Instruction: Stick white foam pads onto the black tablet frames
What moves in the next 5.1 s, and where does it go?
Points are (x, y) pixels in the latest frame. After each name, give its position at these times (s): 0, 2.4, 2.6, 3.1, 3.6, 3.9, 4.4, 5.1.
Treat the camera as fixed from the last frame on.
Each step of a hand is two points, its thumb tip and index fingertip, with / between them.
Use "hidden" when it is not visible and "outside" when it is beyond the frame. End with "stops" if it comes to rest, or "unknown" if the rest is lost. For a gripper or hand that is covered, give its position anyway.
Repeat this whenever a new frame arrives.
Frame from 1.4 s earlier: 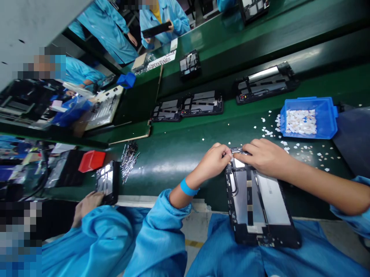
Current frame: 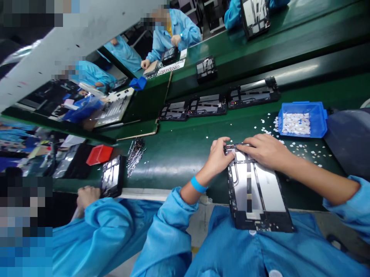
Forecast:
black tablet frame: (256, 189) (156, 162) stops
black tablet frame: (253, 92) hidden (204, 92) (251, 164) (261, 201) (252, 178) (251, 182) (253, 185)
black tablet frame: (207, 105) hidden (202, 106) (260, 154) (242, 141) hidden hidden hidden
left hand: (230, 156)/(227, 143) (238, 185)/(233, 165) (230, 172)/(222, 151) (232, 152)/(226, 141) (240, 185)/(228, 163) (230, 167)/(222, 153) (226, 164)/(222, 152) (227, 148)/(232, 149)

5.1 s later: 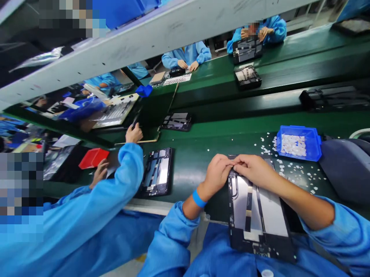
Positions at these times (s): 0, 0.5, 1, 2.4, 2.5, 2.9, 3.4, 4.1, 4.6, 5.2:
left hand: (230, 165)/(234, 166) (233, 173)/(234, 167) (231, 169)/(230, 168) (229, 169)/(226, 164) (229, 170)/(227, 164) (230, 174)/(229, 165) (230, 171)/(224, 162) (232, 174)/(228, 164) (230, 170)/(224, 161) (231, 172)/(228, 163)
right hand: (235, 165)/(231, 169) (239, 167)/(236, 171) (238, 168)/(235, 169) (271, 160)/(270, 161) (248, 168)/(247, 170) (239, 170)/(238, 175) (260, 159)/(260, 163) (241, 170)/(239, 174) (260, 168)/(258, 170) (239, 171)/(240, 174)

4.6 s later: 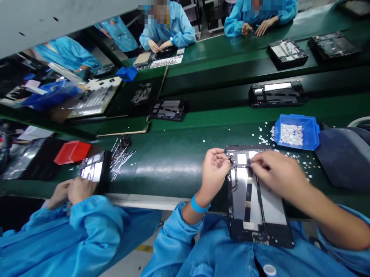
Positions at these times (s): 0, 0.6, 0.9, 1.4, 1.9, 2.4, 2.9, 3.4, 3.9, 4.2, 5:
left hand: (229, 162)/(222, 153) (231, 164)/(228, 154) (230, 164)/(227, 155) (230, 163)/(223, 153) (218, 161)/(224, 156) (221, 161)/(228, 156) (223, 159)/(229, 153) (223, 158)/(231, 153) (227, 160)/(233, 157) (224, 158)/(233, 155) (220, 161)/(230, 157)
right hand: (261, 159)/(259, 161) (239, 162)/(239, 166) (239, 163)/(241, 167) (308, 141)/(307, 143) (237, 152)/(240, 160) (237, 153)/(240, 161) (238, 152)/(244, 160) (236, 152)/(243, 158) (244, 155)/(240, 154) (247, 163)/(233, 157) (355, 188)/(349, 184)

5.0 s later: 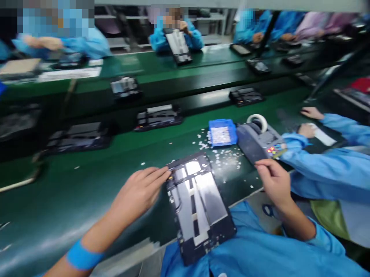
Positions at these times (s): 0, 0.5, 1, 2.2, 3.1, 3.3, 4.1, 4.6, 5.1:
small black tape strip: hidden (275, 159) (199, 178) (176, 171) hidden hidden hidden hidden hidden
left hand: (160, 184)/(173, 174) (156, 182)/(166, 173) (197, 184)/(196, 175) (170, 183)/(173, 185) (175, 169)/(177, 173) (175, 169)/(177, 173) (174, 170)/(174, 166) (174, 180)/(176, 171) (174, 181)/(178, 170)
right hand: (259, 166)/(257, 164) (277, 158)/(280, 162) (201, 179)/(203, 182) (190, 172)/(181, 171) (189, 171)/(181, 171) (189, 171)/(181, 171) (192, 173)/(184, 171) stops

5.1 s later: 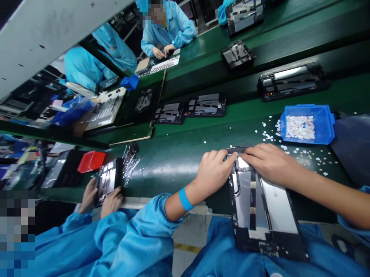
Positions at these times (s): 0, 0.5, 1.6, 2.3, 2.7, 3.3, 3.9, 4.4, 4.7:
black tablet frame: (265, 203) (265, 206) (155, 178) (107, 179) stops
left hand: (231, 165)/(236, 155) (230, 170)/(236, 161) (150, 175)/(145, 166) (231, 153)/(234, 153) (232, 156)/(234, 151) (234, 160)/(236, 160) (234, 154)/(231, 155) (233, 157)/(233, 158) (231, 156)/(231, 156)
right hand: (252, 163)/(242, 159) (250, 163)/(241, 159) (263, 164)/(255, 156) (244, 148)/(236, 147) (238, 151)/(237, 154) (239, 157)/(235, 157) (273, 142)/(271, 144) (244, 153)/(243, 156) (296, 128)/(295, 135)

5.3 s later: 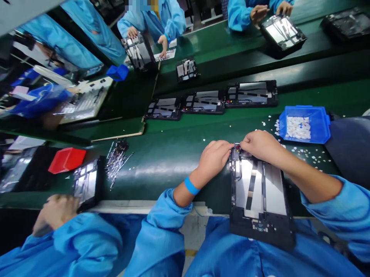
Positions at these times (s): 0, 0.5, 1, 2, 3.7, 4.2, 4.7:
black tablet frame: (260, 195) (260, 194) (260, 193) (261, 195) (258, 183) hidden hidden
left hand: (230, 151)/(236, 146) (230, 152)/(238, 147) (229, 152)/(237, 147) (224, 162)/(231, 154) (224, 160)/(245, 155) unknown
right hand: (244, 144)/(247, 152) (244, 143)/(248, 150) (250, 140)/(245, 140) (243, 163)/(235, 160) outside outside outside

